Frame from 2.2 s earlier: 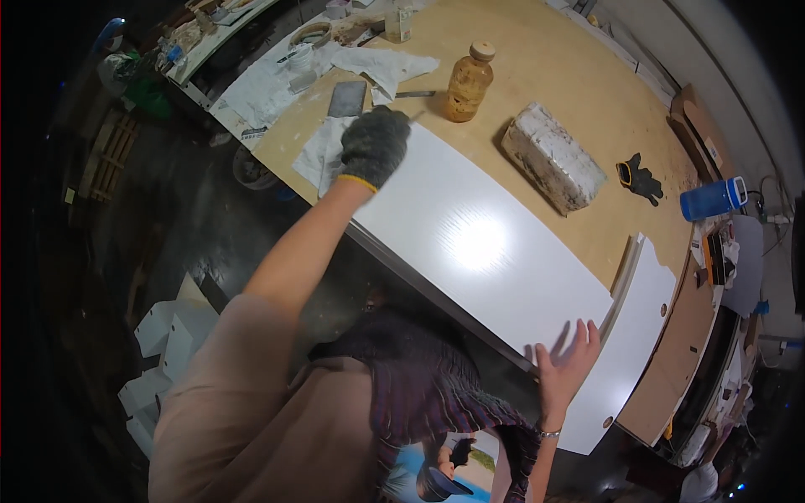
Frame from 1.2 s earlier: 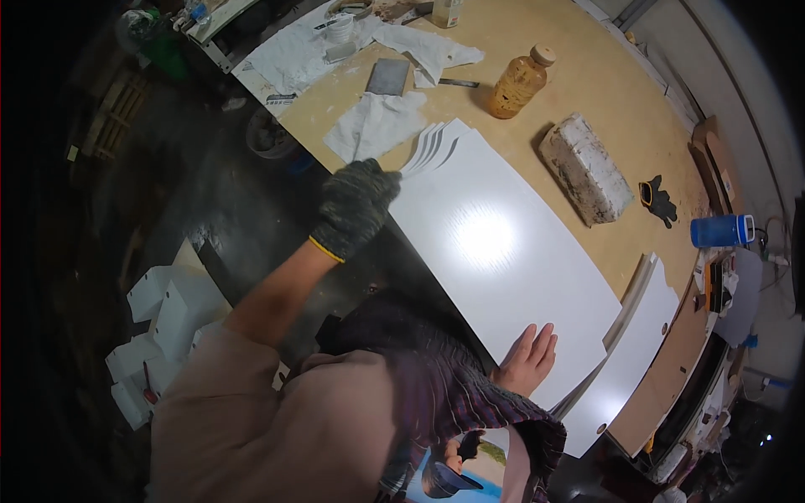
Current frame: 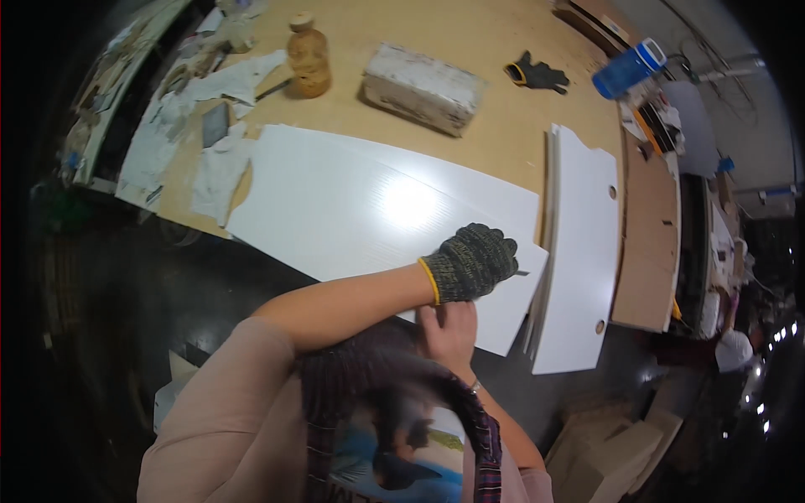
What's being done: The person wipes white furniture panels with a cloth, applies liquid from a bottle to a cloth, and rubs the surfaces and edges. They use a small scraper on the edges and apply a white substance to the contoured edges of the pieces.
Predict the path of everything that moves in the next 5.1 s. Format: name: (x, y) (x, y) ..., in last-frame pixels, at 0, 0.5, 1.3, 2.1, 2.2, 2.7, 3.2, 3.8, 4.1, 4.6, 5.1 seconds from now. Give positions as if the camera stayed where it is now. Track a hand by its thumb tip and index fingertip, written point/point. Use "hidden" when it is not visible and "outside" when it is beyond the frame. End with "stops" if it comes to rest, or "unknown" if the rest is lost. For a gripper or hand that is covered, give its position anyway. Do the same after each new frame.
white contoured panel with round holes: (392, 233) (392, 233) (424, 214) (414, 228) (418, 224) (443, 262) (434, 292) (438, 303) (459, 328) (446, 333) (472, 354)
small metal scraper blade: (517, 272) (205, 154) hidden (297, 110) (292, 113) (315, 161) (337, 148) (348, 172) (352, 148) (387, 208) (421, 222)
left hand: (492, 254)/(489, 251) (204, 171)/(201, 169) (386, 241)/(374, 237) (285, 126)/(286, 123) (280, 134)/(285, 128) (282, 183)/(292, 162) (307, 156)/(313, 136) (311, 175)/(315, 145) (329, 193)/(347, 150) (385, 193)/(407, 171) (443, 249)/(464, 233)
right hand: (430, 320)/(427, 296) (435, 307)/(426, 280) (509, 242)/(521, 259) (492, 246)/(508, 265) (503, 251)/(516, 273) (547, 299)/(543, 324) (536, 332)/(538, 356) (533, 336)/(530, 359) (539, 343)/(533, 367) (520, 343)/(521, 346) (539, 341)/(521, 332)

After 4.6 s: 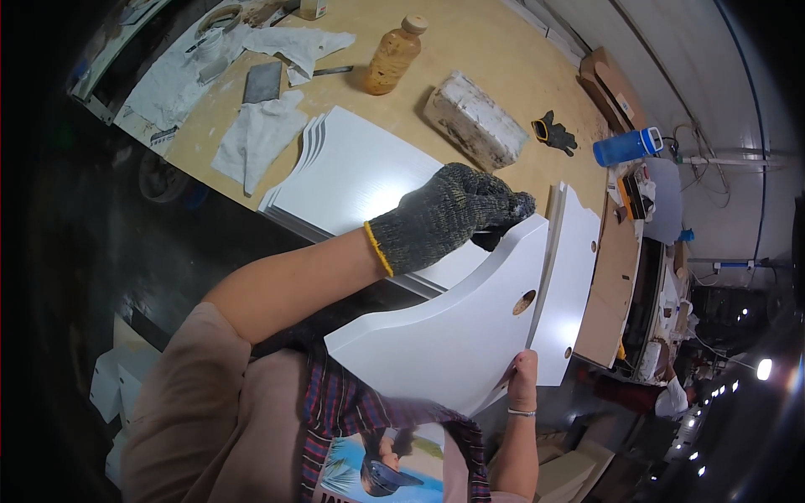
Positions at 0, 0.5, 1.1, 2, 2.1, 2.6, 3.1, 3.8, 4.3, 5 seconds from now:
white contoured panel with round holes: (447, 342) (464, 363) (498, 357) (487, 359) (479, 365) (494, 357) (501, 376) (476, 364) (465, 359) (572, 304)
small metal scraper blade: (497, 231) (525, 249) (557, 271) (555, 290) (572, 267) (544, 328) (567, 327) (564, 308) (531, 253) (434, 206)
left hand: (505, 221)/(517, 208) (540, 272)/(545, 263) (532, 281)/(557, 253) (517, 272)/(553, 267) (525, 258)/(564, 253) (499, 313)/(535, 303) (549, 316)/(557, 299) (537, 292)/(549, 283) (504, 250)/(509, 239) (421, 214)/(421, 207)
right hand: (515, 356)/(512, 358) (528, 355)/(510, 347) (521, 348)/(505, 338) (518, 343)/(497, 337) (516, 342)/(495, 336) (519, 348)/(499, 342) (524, 359)/(508, 354) (503, 348)/(486, 341) (496, 343)/(477, 343) (610, 317)/(602, 317)

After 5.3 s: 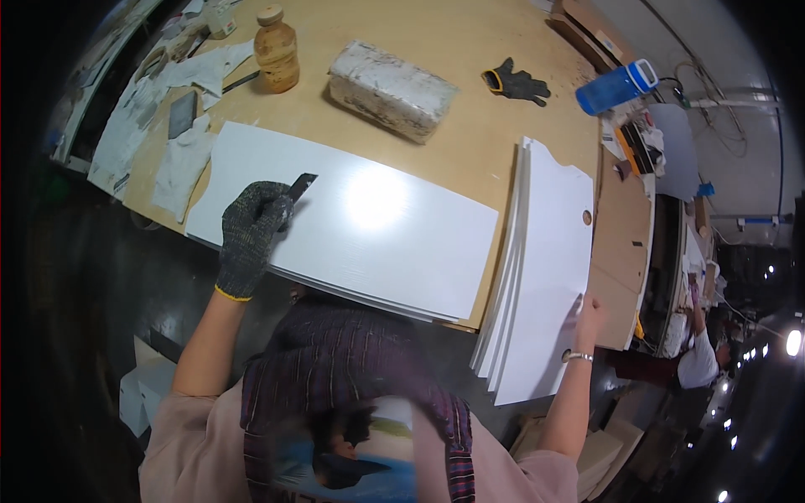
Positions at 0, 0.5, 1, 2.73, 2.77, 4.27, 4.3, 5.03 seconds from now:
white contoured panel: (352, 220) (334, 222) (330, 217) (339, 220) stops
small metal scraper blade: (299, 187) (208, 145) hidden (469, 247) (473, 249) (210, 146) (206, 144) (236, 202)
left hand: (286, 202)/(287, 194) (208, 157)/(206, 158) (260, 187)/(255, 193) (456, 266)/(448, 265) (460, 250)/(451, 251) (208, 162)/(207, 157) (204, 159)/(203, 154) (223, 208)/(223, 205)
right hand: (591, 289)/(589, 290) (469, 251)/(474, 248) (464, 257)/(470, 251) (543, 348)/(536, 341) (543, 348)/(536, 341) (366, 286)/(359, 248) (367, 286)/(360, 249) (354, 288)/(364, 239)

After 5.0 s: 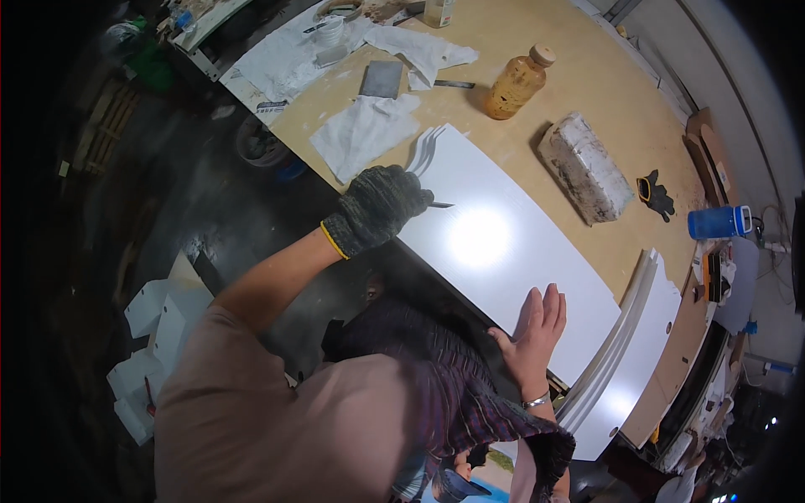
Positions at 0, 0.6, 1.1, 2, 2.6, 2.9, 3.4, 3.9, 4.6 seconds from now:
small metal scraper blade: (436, 205) (461, 128) (439, 148) (432, 164) (435, 176) (420, 181) (434, 136) (446, 100) (438, 100)
left hand: (419, 203)/(420, 201) (447, 133)/(449, 131) (432, 136)/(434, 135) (415, 161)/(430, 165) (411, 173)/(425, 174) (407, 174)/(409, 168) (412, 164)/(417, 162) (431, 105)/(435, 100) (386, 122)/(387, 112)
right hand: (502, 326)/(536, 291) (512, 214)/(541, 202) (517, 219)/(540, 207) stops

